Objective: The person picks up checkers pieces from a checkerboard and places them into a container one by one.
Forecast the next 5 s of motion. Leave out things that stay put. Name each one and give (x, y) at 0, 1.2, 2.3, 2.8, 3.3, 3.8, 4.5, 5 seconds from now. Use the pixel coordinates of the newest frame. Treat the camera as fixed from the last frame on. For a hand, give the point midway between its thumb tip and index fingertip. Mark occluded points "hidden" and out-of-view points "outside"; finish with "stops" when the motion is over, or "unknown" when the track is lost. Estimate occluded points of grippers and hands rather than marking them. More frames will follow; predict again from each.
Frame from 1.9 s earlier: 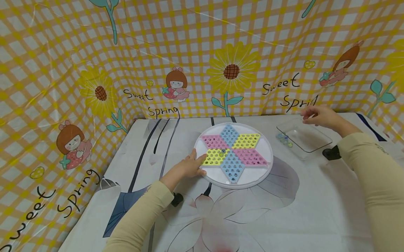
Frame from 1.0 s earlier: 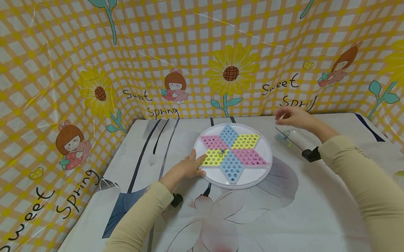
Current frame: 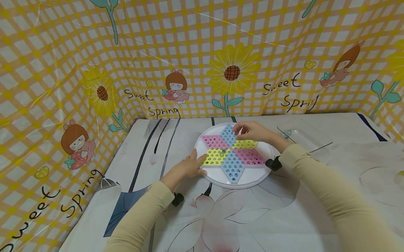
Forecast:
blue glass marble: (224, 150) (224, 150) (227, 147) (231, 144) (239, 141) (252, 137) (266, 133) (276, 132)
right hand: (245, 136) (235, 152) (236, 149) (240, 147) (248, 143) (260, 140) (273, 136) (283, 134)

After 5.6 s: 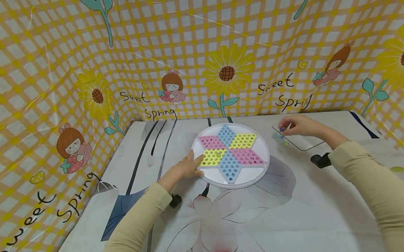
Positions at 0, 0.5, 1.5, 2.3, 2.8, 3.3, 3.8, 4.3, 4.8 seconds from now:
blue glass marble: (282, 129) (291, 127) (282, 128) stops
right hand: (289, 131) (297, 129) (306, 126) (286, 122) (263, 123) (248, 129) (239, 135) (229, 143) (227, 152)

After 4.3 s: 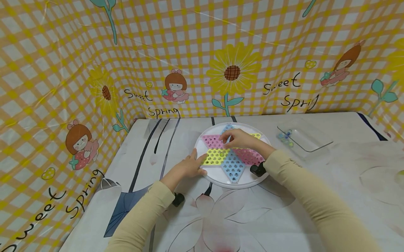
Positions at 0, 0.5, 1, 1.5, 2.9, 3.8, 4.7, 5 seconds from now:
yellow glass marble: (221, 153) (221, 153) (221, 152) (223, 151) (250, 139) (269, 133) (284, 128) (289, 126)
right hand: (233, 144) (231, 153) (232, 156) (234, 154) (260, 141) (276, 135) (291, 130) (296, 128)

